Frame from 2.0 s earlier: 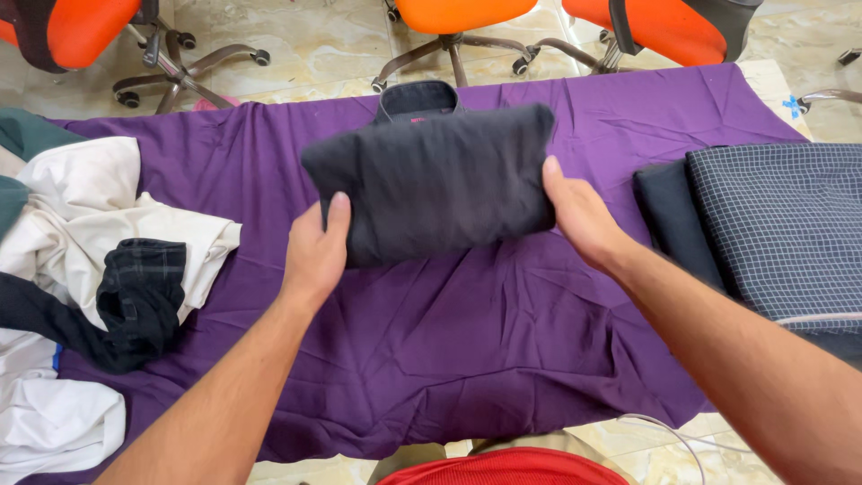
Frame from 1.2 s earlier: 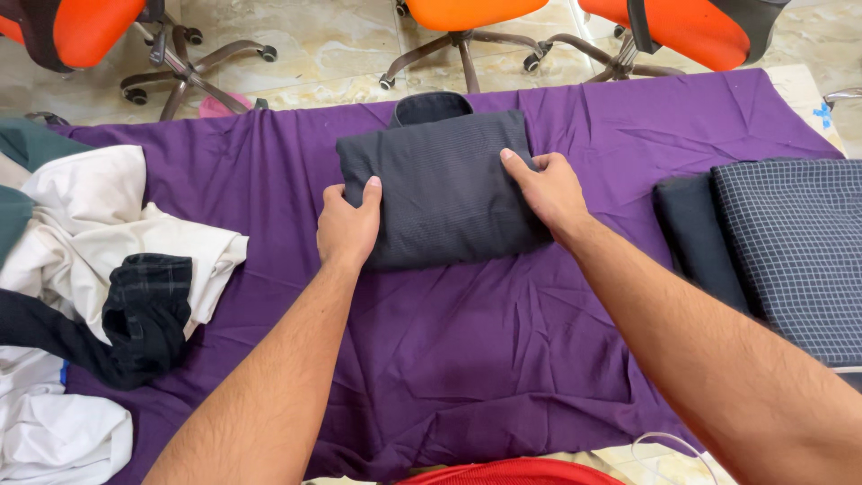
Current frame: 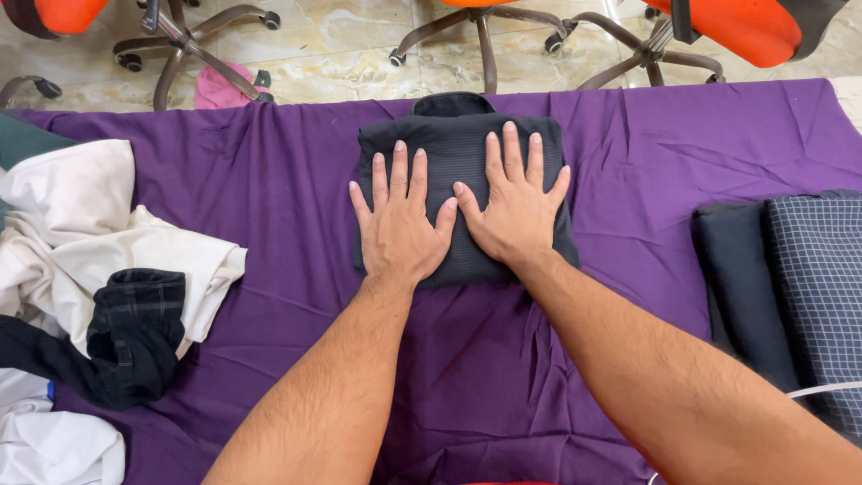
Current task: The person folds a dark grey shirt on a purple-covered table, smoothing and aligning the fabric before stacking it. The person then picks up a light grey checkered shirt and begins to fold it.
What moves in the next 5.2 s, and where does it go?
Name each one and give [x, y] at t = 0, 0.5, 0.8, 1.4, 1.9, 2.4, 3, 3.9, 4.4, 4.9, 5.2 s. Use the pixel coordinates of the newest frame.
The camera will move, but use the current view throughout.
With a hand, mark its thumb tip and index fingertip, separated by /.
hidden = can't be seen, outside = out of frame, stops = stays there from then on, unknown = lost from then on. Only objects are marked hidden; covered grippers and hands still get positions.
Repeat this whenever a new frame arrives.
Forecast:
dark grey shirt: [462, 195] [460, 194] [459, 199] [450, 232] [628, 323] outside outside outside stops
left hand: [451, 203]/[420, 151] [425, 204]/[353, 166] [409, 199]/[337, 189] [387, 213]/[387, 200] [521, 235]/[513, 211] [824, 219]/[830, 160] [812, 335]/[837, 269] [547, 353]/[522, 290] [251, 432]/[214, 389] [321, 416]/[278, 379] [314, 428]/[279, 383]
right hand: [461, 192]/[496, 138] [505, 187]/[571, 150] [526, 186]/[571, 188] [551, 222]/[522, 210] [699, 287]/[671, 266] [817, 454]/[805, 475] [806, 317]/[839, 276] [634, 328]/[689, 280] [535, 365]/[585, 321] [358, 462]/[352, 387] [360, 462]/[349, 394]

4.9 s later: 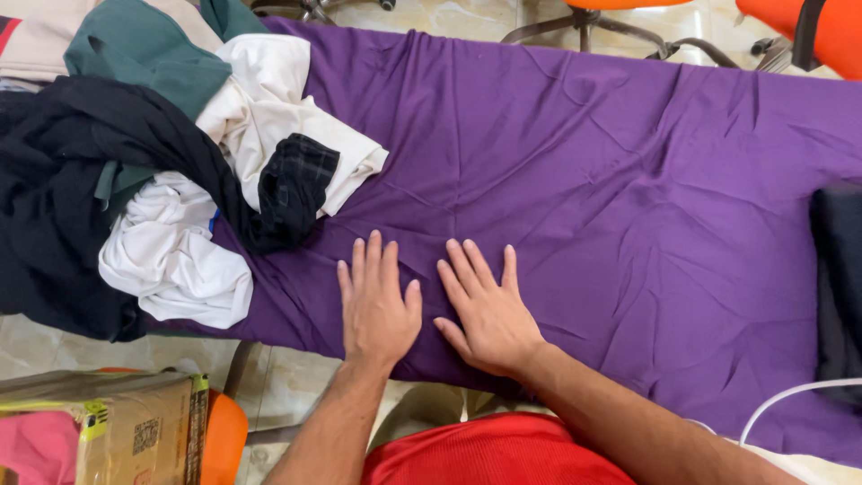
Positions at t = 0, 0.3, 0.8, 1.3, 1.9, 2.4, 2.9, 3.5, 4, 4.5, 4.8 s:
light grey checkered shirt: [11, 149] [11, 149] [11, 149] [11, 149] [15, 184] [301, 86] [410, 186] [583, 154] [571, 196] [531, 194] [525, 183]
left hand: [413, 282]/[389, 241] [407, 289]/[388, 244] [358, 346]/[356, 285] [139, 250]/[92, 220] [17, 188]/[38, 181] [185, 250]/[195, 232] [206, 145]/[240, 124] [360, 101]/[372, 106] [382, 171]/[385, 188] [372, 172]/[372, 157] [490, 228]/[500, 218]
right hand: [439, 323]/[446, 262] [442, 322]/[443, 265] [367, 359]/[376, 293] [217, 275]/[204, 221] [172, 253]/[160, 202] [283, 140]/[287, 96] [643, 59]/outside outside/[753, 141] [817, 243]/[771, 205] [808, 196]/[797, 171] [503, 237]/[506, 210]

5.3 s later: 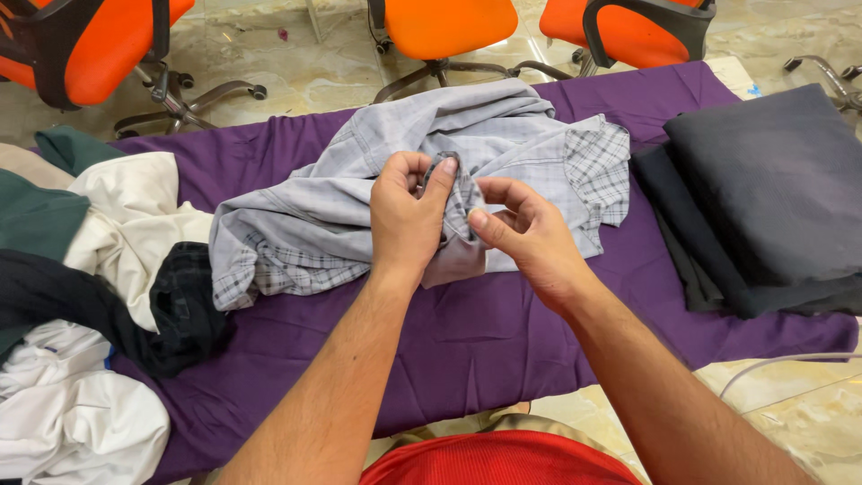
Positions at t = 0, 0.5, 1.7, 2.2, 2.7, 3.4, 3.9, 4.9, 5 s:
light grey checkered shirt: [438, 186] [469, 180] [430, 174] [440, 182] [444, 201] [498, 199] [478, 195] [521, 201] [523, 208]
left hand: [449, 162]/[443, 172] [491, 117]/[494, 125] [466, 146]/[450, 158] [410, 151]/[404, 160] [479, 266]/[459, 206] [423, 129]/[454, 139] [428, 254]/[401, 234] [469, 195]/[471, 203] [460, 172]/[471, 183]
right hand: [477, 215]/[473, 191] [525, 196]/[517, 203] [466, 204]/[462, 177] [517, 189]/[500, 204] [613, 140]/[557, 145] [558, 107]/[547, 77] [450, 288]/[450, 237] [605, 151]/[576, 150] [576, 184]/[593, 145]

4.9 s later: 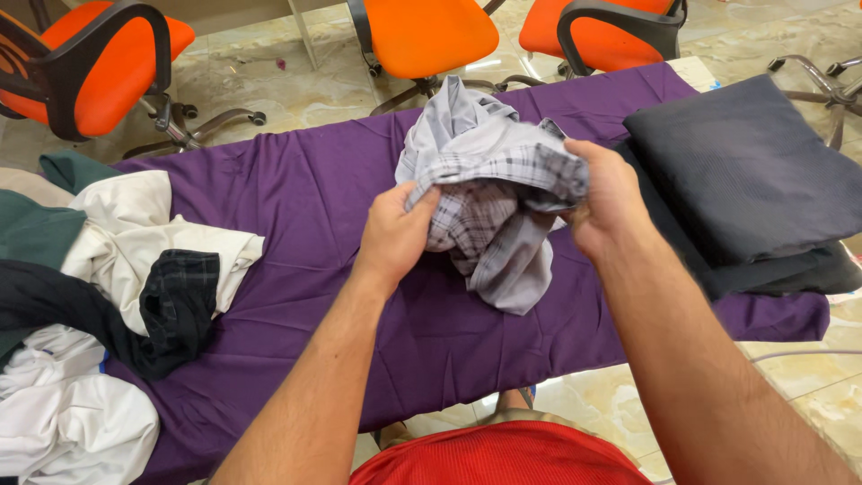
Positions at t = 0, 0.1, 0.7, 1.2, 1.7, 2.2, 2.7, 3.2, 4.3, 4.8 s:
light grey checkered shirt: [488, 189] [484, 194] [481, 214] [430, 196] [433, 213] [438, 237] [427, 269] [446, 268] [442, 272] [432, 266]
left hand: [442, 187]/[447, 197] [431, 166]/[445, 176] [412, 198]/[397, 181] [242, 92]/[245, 74] [315, 175]/[318, 166] [289, 119]/[262, 97] [494, 269]/[491, 244] [468, 248]/[458, 226] [480, 227]/[462, 188] [475, 270]/[465, 274]
right hand: [570, 140]/[547, 142] [543, 172]/[562, 136] [595, 120]/[592, 139] [497, 198]/[507, 164] [550, 107]/[534, 103] [547, 129]/[509, 138] [492, 251]/[503, 252] [527, 172]/[500, 184] [517, 237]/[510, 236] [481, 248]/[466, 244]

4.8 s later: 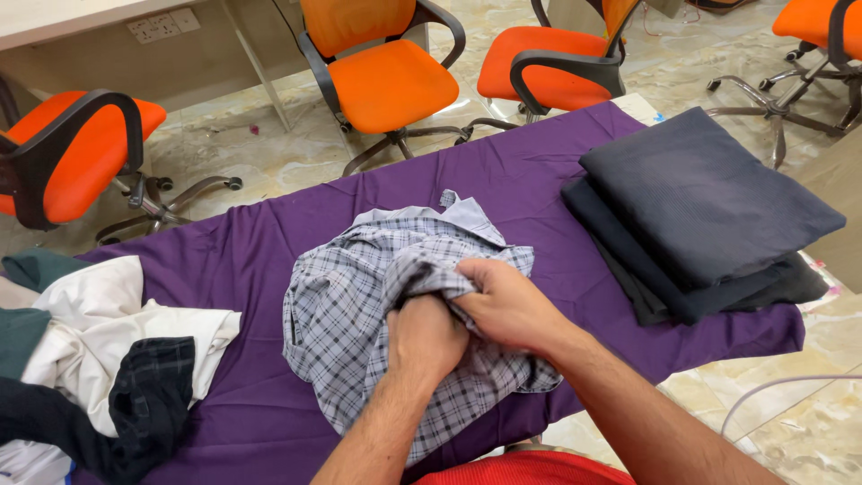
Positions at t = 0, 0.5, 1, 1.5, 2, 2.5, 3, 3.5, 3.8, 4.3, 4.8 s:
light grey checkered shirt: [411, 317] [426, 321] [429, 303] [433, 306] [430, 302] [427, 302] stops
left hand: [455, 315]/[446, 319] [440, 255]/[436, 285] [407, 228]/[412, 262] [453, 249]/[441, 289] [451, 239]/[446, 282] [474, 260]/[447, 299] [450, 251]/[440, 291] [468, 254]/[462, 263] [452, 301]/[436, 311] [445, 253]/[444, 254] [460, 240]/[422, 267]
right hand: [456, 296]/[442, 293] [506, 247]/[534, 216] [531, 279]/[516, 244] [492, 250]/[500, 211] [468, 267]/[463, 237] [489, 251]/[487, 243] [481, 244]/[467, 254] [492, 227]/[482, 243] [458, 255]/[458, 267] [442, 327]/[442, 269] [495, 267]/[497, 186]

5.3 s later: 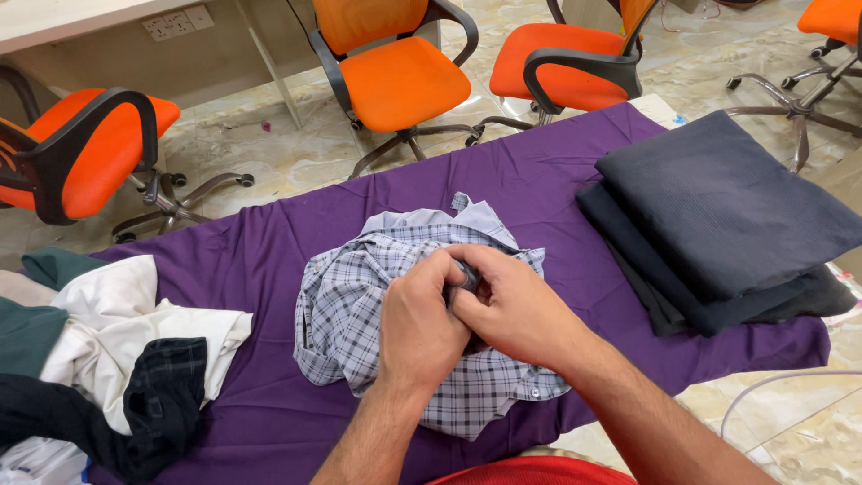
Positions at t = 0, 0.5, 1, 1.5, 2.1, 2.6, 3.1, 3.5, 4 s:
light grey checkered shirt: [431, 319] [428, 314] [432, 315] [436, 314] [434, 312] [440, 301] [441, 310] stops
left hand: [460, 290]/[454, 287] [412, 258]/[403, 252] [424, 257]/[408, 227] [453, 310]/[442, 318] [425, 291]/[433, 288] [301, 228]/[326, 245] [438, 252]/[426, 286] [459, 301]/[455, 286] [459, 267]/[453, 259]
right hand: [461, 297]/[443, 267] [443, 304]/[452, 266] [470, 273]/[479, 266] [466, 277]/[461, 277] [479, 342]/[468, 281] [553, 299]/[538, 267] [441, 304]/[442, 298] [488, 253]/[472, 268] [473, 266]/[462, 265]

